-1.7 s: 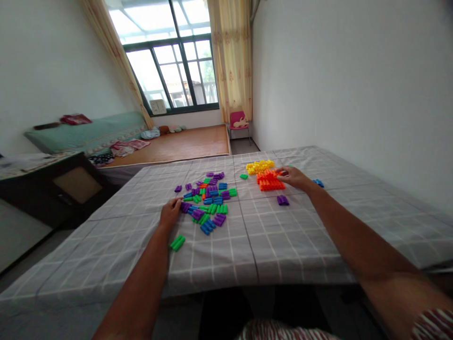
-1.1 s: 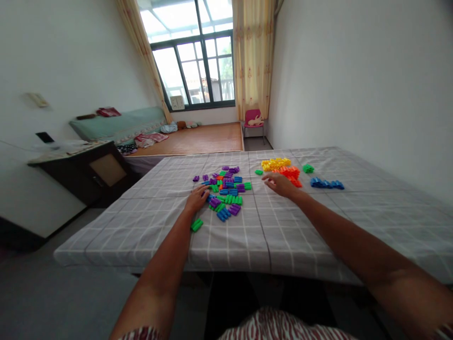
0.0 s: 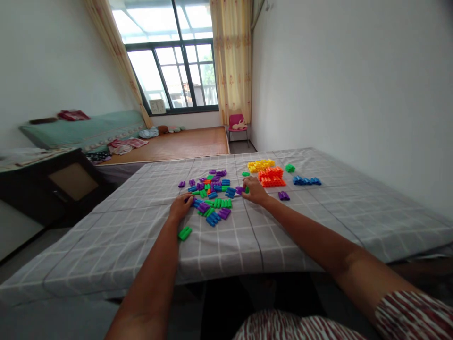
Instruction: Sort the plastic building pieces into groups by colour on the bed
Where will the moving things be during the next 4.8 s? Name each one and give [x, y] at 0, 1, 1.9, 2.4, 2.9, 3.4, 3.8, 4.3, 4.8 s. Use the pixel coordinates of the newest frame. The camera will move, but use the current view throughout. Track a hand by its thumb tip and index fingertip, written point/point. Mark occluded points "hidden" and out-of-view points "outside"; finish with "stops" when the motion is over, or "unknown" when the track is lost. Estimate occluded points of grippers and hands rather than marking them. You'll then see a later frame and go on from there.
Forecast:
blue building piece: [230, 193] [237, 195] [241, 201] stops
purple building piece: [239, 190] [245, 189] [288, 196] [293, 196] stops
purple building piece: [224, 213] [224, 213] [224, 213] [224, 213] [224, 213] [231, 212] [287, 181] [300, 186] [301, 192]
purple building piece: hidden hidden hidden hidden [211, 204] [221, 197] [263, 191] [275, 193] [282, 196]
left hand: [193, 197]/[196, 196] [236, 195]/[239, 187] [235, 197]/[240, 195] [223, 191]/[231, 188] [209, 210]/[216, 199] [219, 203]/[220, 193] [261, 196]/[261, 186] [275, 198]/[274, 189] [286, 204]/[283, 189]
right hand: [243, 192]/[244, 189] [246, 192]/[244, 190] [284, 202]/[279, 193] [247, 201]/[242, 196] [230, 214]/[225, 208] [231, 222]/[227, 208] [282, 186]/[284, 181] [296, 190]/[296, 185] [298, 197]/[296, 190]

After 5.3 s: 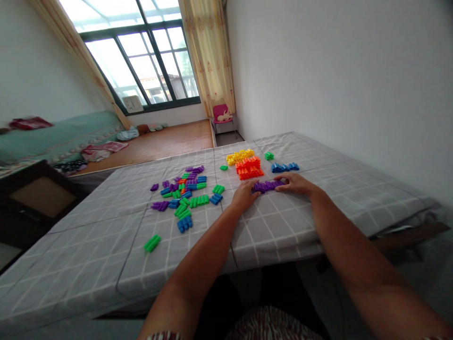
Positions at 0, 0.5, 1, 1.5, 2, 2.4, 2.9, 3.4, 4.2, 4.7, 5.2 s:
purple building piece: hidden hidden hidden hidden hidden hidden hidden hidden [190, 191] [195, 188] [217, 174]
left hand: [259, 194]/[260, 180] [252, 193]/[251, 181] [255, 193]/[253, 181] [255, 190]/[251, 178] [176, 196]/[177, 192] [168, 201]/[173, 195] [166, 198]/[170, 191] [163, 196]/[165, 189] [182, 203]/[182, 195] [181, 205]/[184, 197] [178, 202]/[179, 194]
right hand: [276, 190]/[274, 181] [270, 190]/[269, 183] [270, 191]/[268, 183] [272, 182]/[273, 180] [247, 181]/[247, 180] [201, 180]/[197, 179] [185, 185]/[187, 180] [186, 185]/[183, 182] [186, 190]/[182, 191] [196, 192]/[190, 189] [221, 179]/[211, 173]

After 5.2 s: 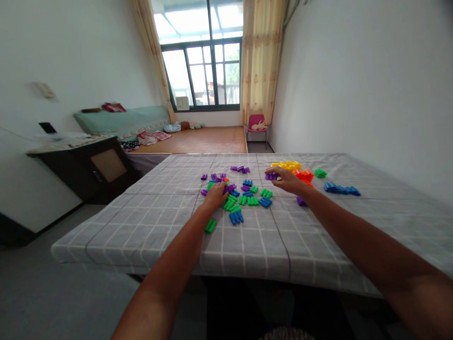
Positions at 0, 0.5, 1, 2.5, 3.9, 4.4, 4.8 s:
purple building piece: [271, 176] [311, 175] [340, 183] [329, 195] [331, 203] stops
left hand: [227, 193]/[228, 186] [221, 187]/[223, 185] [242, 188]/[249, 187] [302, 190]/[302, 184] [301, 205]/[301, 193] [300, 205]/[300, 191] [228, 184]/[230, 179]
right hand: [275, 181]/[266, 174] [310, 182]/[304, 174] [338, 187]/[332, 178] [334, 198]/[332, 194] [336, 211]/[324, 196] [330, 205]/[322, 194] [309, 187]/[306, 188]

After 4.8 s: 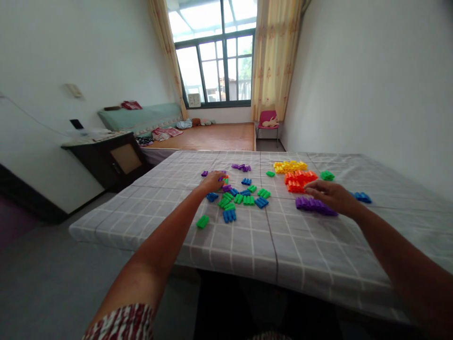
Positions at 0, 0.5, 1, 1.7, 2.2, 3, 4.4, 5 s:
purple building piece: [246, 168] [246, 168] [248, 168] [252, 167] [341, 193] [340, 202] [331, 207] [331, 207]
purple building piece: hidden [212, 174] [209, 176] [201, 173] [258, 175] [303, 214] hidden hidden
left hand: [226, 182]/[228, 177] [215, 185]/[219, 182] [208, 178]/[206, 170] [201, 174]/[200, 171] [263, 181]/[262, 173] [305, 222]/[305, 214] [205, 198]/[205, 191] [199, 194]/[204, 190]
right hand: [307, 191]/[305, 191] [244, 169]/[244, 164] [221, 167]/[222, 168] [252, 167]/[253, 165] [345, 192]/[336, 188] [337, 207]/[334, 199] [249, 190]/[246, 186] [235, 187]/[228, 180]

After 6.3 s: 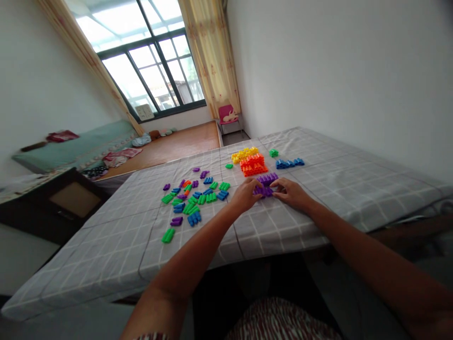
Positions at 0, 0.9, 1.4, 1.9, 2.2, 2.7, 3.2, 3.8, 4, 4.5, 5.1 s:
purple building piece: hidden [183, 185] [183, 185] [183, 185] [181, 183] [228, 167] [281, 188] [278, 188] stops
purple building piece: [166, 187] [166, 187] [166, 187] [166, 187] [169, 191] [168, 188] [240, 185] [266, 188] [266, 190] [262, 190] hidden
left hand: [260, 196]/[262, 190] [241, 204]/[241, 193] [184, 200]/[187, 196] [180, 198]/[182, 197] [167, 192]/[170, 189] [167, 191]/[169, 189] [240, 189]/[240, 184] [272, 193]/[268, 186] [270, 194]/[268, 187] [266, 193]/[264, 184] [175, 203]/[177, 203]
right hand: [274, 194]/[271, 189] [275, 188]/[274, 185] [213, 194]/[208, 191] [190, 182]/[185, 180] [181, 185]/[181, 184] [225, 168]/[225, 163] [282, 195]/[277, 186] [279, 190]/[281, 187] [280, 176]/[279, 175] [282, 173]/[280, 173] [236, 194]/[237, 195]

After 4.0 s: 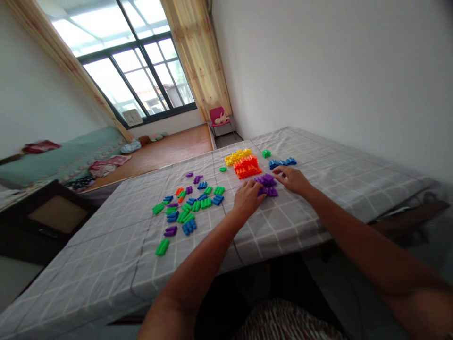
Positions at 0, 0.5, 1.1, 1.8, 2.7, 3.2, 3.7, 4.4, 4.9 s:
purple building piece: [260, 192] [257, 193] hidden hidden [249, 200] hidden hidden hidden hidden
purple building piece: [189, 190] [189, 190] [189, 190] [189, 193] [247, 167] [277, 188] [281, 188] hidden hidden
purple building piece: [173, 205] [173, 205] [173, 205] [173, 206] [180, 203] [252, 188] [273, 188] hidden hidden
left hand: [266, 196]/[263, 189] [261, 196]/[259, 187] [168, 213]/[171, 211] [162, 213]/[168, 205] [180, 206]/[181, 203] [253, 193]/[254, 185] [275, 195]/[274, 188] [183, 209]/[187, 206] [178, 217]/[179, 210]
right hand: [274, 177]/[273, 177] [275, 174]/[274, 174] [231, 198]/[232, 199] [192, 196]/[185, 194] [245, 175]/[244, 167] [278, 190]/[282, 188] [284, 193]/[279, 188] [239, 190]/[237, 187] unknown

